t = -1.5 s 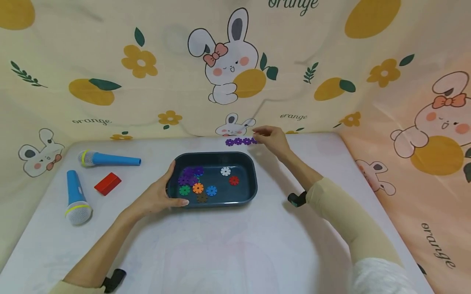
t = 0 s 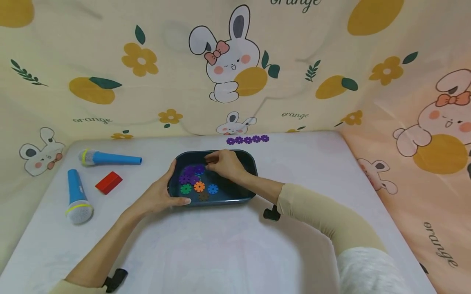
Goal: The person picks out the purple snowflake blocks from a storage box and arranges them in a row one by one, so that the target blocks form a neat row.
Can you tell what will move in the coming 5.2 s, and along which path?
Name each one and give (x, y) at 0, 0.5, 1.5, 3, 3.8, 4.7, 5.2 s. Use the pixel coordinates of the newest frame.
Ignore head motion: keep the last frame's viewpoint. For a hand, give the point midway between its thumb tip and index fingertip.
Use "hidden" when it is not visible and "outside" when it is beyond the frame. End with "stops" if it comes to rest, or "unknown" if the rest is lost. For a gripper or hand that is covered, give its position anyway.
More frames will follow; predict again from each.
purple snowflake block: (199, 169) (199, 169) (197, 172) (237, 143) (266, 132) (274, 137) (273, 137)
right hand: (209, 163) (203, 169) (200, 174) (239, 144) (271, 132) (279, 136) (276, 134)

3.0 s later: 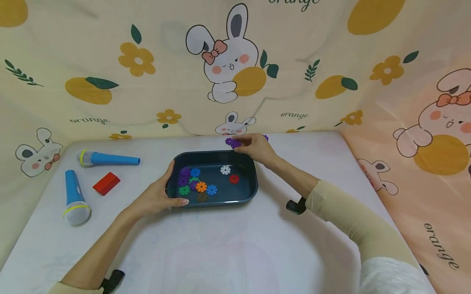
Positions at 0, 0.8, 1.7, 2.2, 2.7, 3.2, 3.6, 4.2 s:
purple snowflake block: (235, 144) (265, 133) (273, 137) stops
right hand: (238, 144) (270, 132) (278, 136) (275, 134) (251, 137) (227, 154) (211, 167) (199, 181)

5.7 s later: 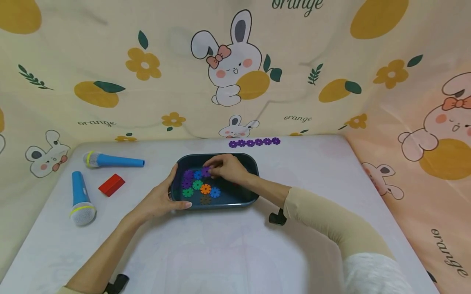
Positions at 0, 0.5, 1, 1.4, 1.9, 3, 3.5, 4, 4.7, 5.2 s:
purple snowflake block: (207, 171) (221, 159) (248, 146) (264, 140) (283, 138) stops
right hand: (211, 170) (226, 158) (253, 146) (268, 140) (289, 137) (291, 140) (286, 139) (253, 140) (214, 161) (197, 168)

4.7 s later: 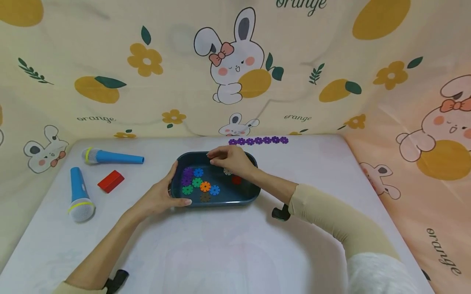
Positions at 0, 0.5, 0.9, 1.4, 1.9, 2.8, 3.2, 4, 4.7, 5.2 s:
purple snowflake block: (188, 171) (188, 171) (188, 171) (188, 174) (188, 175) (194, 173) (211, 159) (261, 139) (289, 135) (294, 140)
right hand: (214, 159) (198, 166) (194, 169) (192, 173) (192, 174) (199, 168) (216, 156) (266, 138) (295, 136) (299, 139)

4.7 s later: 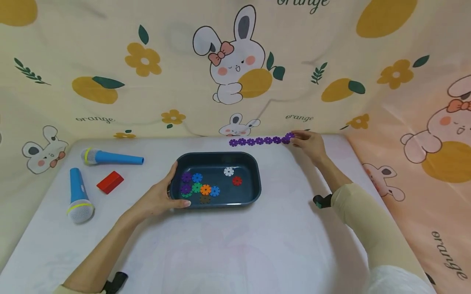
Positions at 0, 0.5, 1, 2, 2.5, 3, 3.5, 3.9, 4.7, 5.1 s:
right hand: (296, 136) (301, 139) (300, 139) (267, 138) (235, 153) (213, 166) (197, 179) (192, 185) stops

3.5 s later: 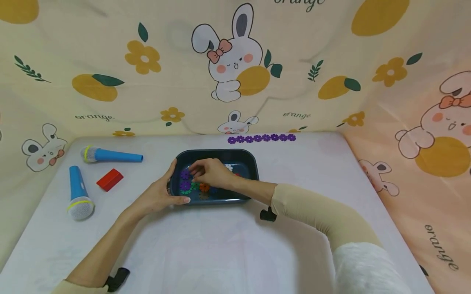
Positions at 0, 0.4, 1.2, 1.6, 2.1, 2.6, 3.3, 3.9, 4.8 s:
purple snowflake block: (185, 185) (184, 185) (183, 187) (185, 184) (198, 169) (236, 150) (273, 135) (295, 133) (301, 138)
right hand: (196, 176) (191, 182) (188, 186) (189, 182) (204, 166) (240, 148) (279, 134) (301, 133) (305, 137)

